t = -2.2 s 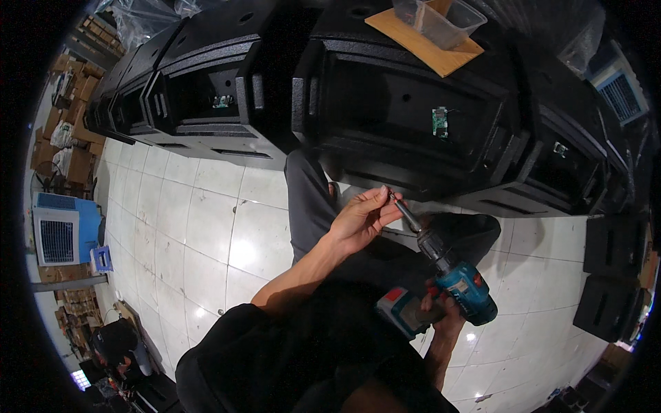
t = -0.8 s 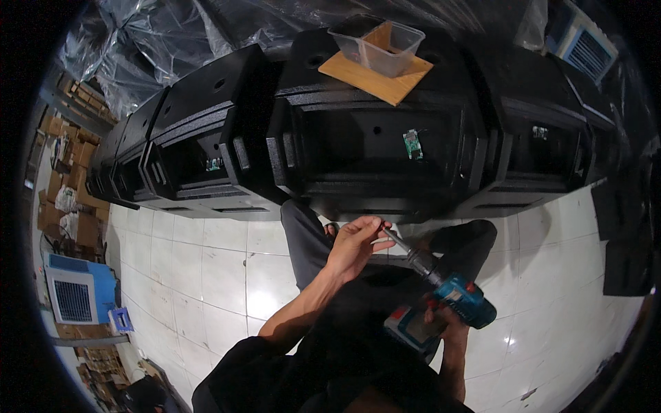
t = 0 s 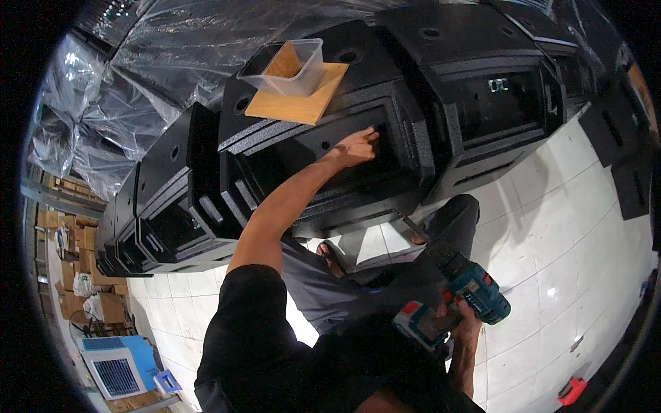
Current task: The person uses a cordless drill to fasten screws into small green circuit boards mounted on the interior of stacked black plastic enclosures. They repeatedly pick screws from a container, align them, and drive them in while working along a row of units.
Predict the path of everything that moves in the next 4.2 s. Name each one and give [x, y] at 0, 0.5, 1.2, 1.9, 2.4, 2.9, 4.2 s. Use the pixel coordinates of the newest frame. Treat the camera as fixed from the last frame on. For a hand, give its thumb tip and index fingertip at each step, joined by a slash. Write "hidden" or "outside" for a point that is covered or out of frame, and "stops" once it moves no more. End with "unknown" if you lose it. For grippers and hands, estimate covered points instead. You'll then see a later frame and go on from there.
teal cordless drill: [472, 288] [447, 228] [394, 160] [393, 158] stops
small green circuit board: [372, 141] [366, 122] [369, 125] stops
small black screw: [399, 213] [386, 138] hidden hidden hidden hidden hidden
left hand: [358, 146]/[361, 141] [355, 138]/[357, 123] [356, 141]/[365, 120] [356, 140]/[366, 119] [357, 142]/[366, 120] [358, 143]/[368, 121] [364, 141]/[370, 123]
right hand: [456, 302]/[456, 285] [431, 232]/[425, 225] [385, 148]/[386, 149] [383, 145]/[383, 147] [383, 146]/[384, 148] [384, 146]/[385, 149] [383, 139]/[383, 145]

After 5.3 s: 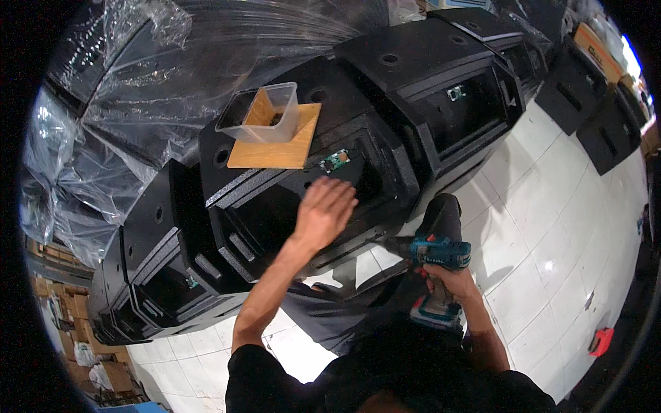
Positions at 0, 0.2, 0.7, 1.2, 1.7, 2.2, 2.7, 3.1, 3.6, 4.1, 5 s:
teal cordless drill: [439, 258] [447, 260] [452, 255] [451, 254] [448, 254] [451, 253] [451, 252] [452, 251] [452, 252] [445, 258] [431, 259]
small black screw: hidden hidden hidden hidden hidden hidden hidden hidden [262, 93] [348, 243] [337, 233]
left hand: [345, 199]/[347, 188] [254, 122]/[253, 112] [238, 113]/[240, 113] [236, 114]/[239, 113] [243, 97]/[243, 93] [276, 110]/[276, 108] [281, 113]/[278, 110] [280, 111]/[280, 108] [263, 100]/[260, 93] [327, 235]/[337, 234] [328, 230]/[338, 229]
right hand: [427, 264]/[427, 247] [440, 266]/[437, 261] [449, 257]/[443, 259] [449, 253]/[444, 258] [448, 253]/[443, 256] [449, 252]/[444, 255] [449, 252]/[444, 254] [449, 251]/[444, 256] [450, 250]/[445, 253] [446, 265]/[430, 266] [427, 267]/[414, 263]

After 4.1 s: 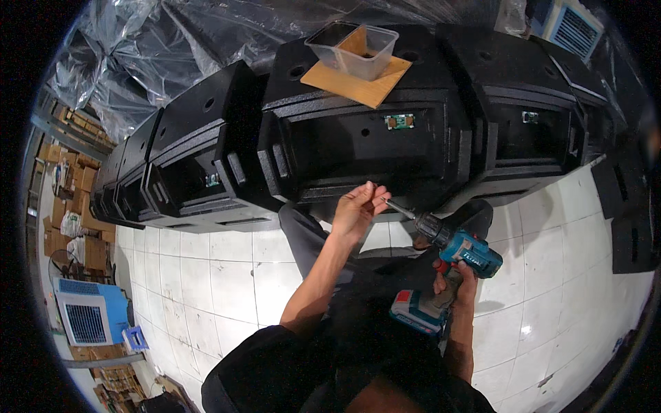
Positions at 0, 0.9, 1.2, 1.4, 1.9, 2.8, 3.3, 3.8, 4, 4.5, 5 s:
teal cordless drill: [463, 254] [452, 247] [429, 208] [419, 183] [408, 174] [400, 165] [403, 164] [402, 165] [403, 164] [402, 160] [401, 157]
small black screw: [382, 198] [376, 185] [394, 137] [395, 126] hidden hidden hidden hidden hidden hidden hidden
left hand: [366, 183]/[375, 186] [370, 179]/[379, 181] [390, 135]/[398, 138] [389, 128]/[399, 129] [384, 132]/[395, 133] [361, 120]/[358, 108] [327, 126]/[321, 91] stops
right hand: [461, 261]/[445, 256] [445, 252]/[434, 244] [421, 202]/[420, 198] [412, 173]/[411, 173] [399, 164]/[399, 164] [390, 151]/[390, 155] [394, 151]/[391, 156] [393, 149]/[391, 156] [393, 149]/[393, 155] [391, 146]/[390, 152] [388, 144]/[388, 149]

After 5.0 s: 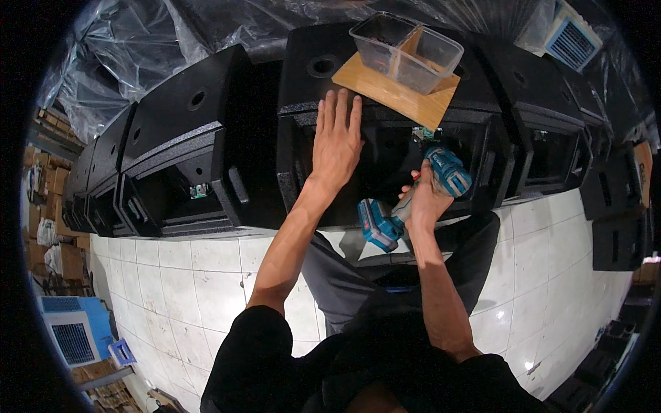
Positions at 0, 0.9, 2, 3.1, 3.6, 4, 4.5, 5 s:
teal cordless drill: [438, 179] [474, 273] [431, 311] [363, 313] [335, 322] [307, 324] [299, 321] [287, 299]
clear screw container on wooden base: [403, 63] [403, 63] [390, 56] [166, 100] [161, 113] [159, 114] [156, 122] [143, 136]
left hand: [359, 140]/[358, 97] [370, 65]/[349, 51] [375, 30]/[358, 18] [155, 80]/[146, 80] [151, 90]/[144, 94] [159, 87]/[151, 87] [151, 100]/[153, 90] [154, 122]/[154, 118]
right hand: [426, 163]/[424, 169] [467, 278]/[467, 271] [430, 314]/[423, 314] [364, 313]/[360, 313] [332, 315]/[328, 313] [305, 326]/[304, 324] [293, 321]/[297, 318] [281, 301]/[283, 299]

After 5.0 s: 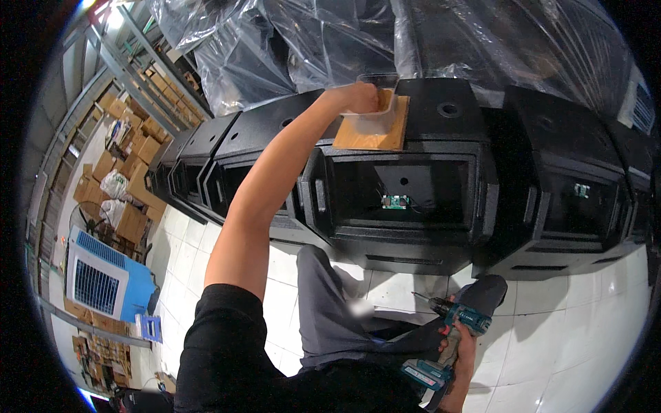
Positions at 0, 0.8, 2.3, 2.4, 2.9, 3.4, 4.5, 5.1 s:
teal cordless drill: [462, 322] [466, 311] [478, 329] [480, 336] [467, 336] [470, 336] [488, 337] [487, 346]
small black screw: hidden hidden hidden hidden [383, 275] [385, 280] [424, 261] [433, 269]
left hand: [373, 112]/[369, 109] [375, 116]/[379, 115] [370, 260]/[379, 255] [383, 268]/[390, 264] [377, 272]/[386, 272] [380, 278]/[385, 276] [401, 208]/[396, 205] [387, 206]/[386, 195]
right hand: [457, 323]/[453, 324] [463, 311]/[460, 314] [464, 333]/[457, 330] [471, 342]/[457, 336] [453, 351]/[451, 337] [455, 351]/[454, 333] [480, 349]/[467, 339] [476, 353]/[471, 343]

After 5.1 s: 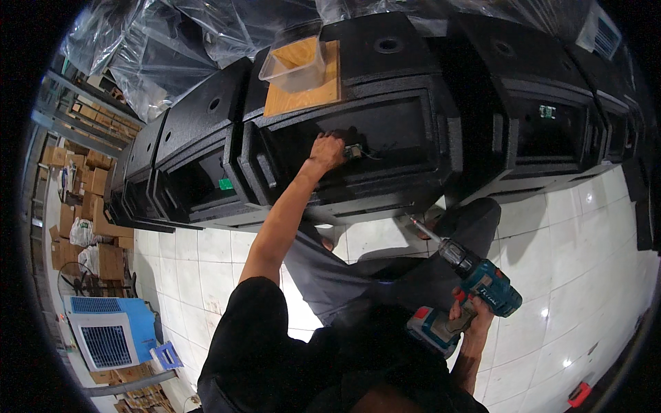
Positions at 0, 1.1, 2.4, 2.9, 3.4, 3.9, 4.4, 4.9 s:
teal cordless drill: [484, 287] [475, 258] [424, 156] [424, 154] [425, 150] [426, 149] [425, 147] [426, 144]
small green circuit board: [350, 152] [389, 117] stops
small black screw: [408, 216] [398, 172] hidden hidden hidden hidden hidden hidden
left hand: [342, 158]/[339, 146] [379, 129]/[379, 120] [387, 126]/[383, 113] stops
right hand: [475, 297]/[467, 285] [465, 262]/[447, 254] [415, 142]/[412, 146] [414, 141]/[412, 143] [414, 135]/[411, 139] stops

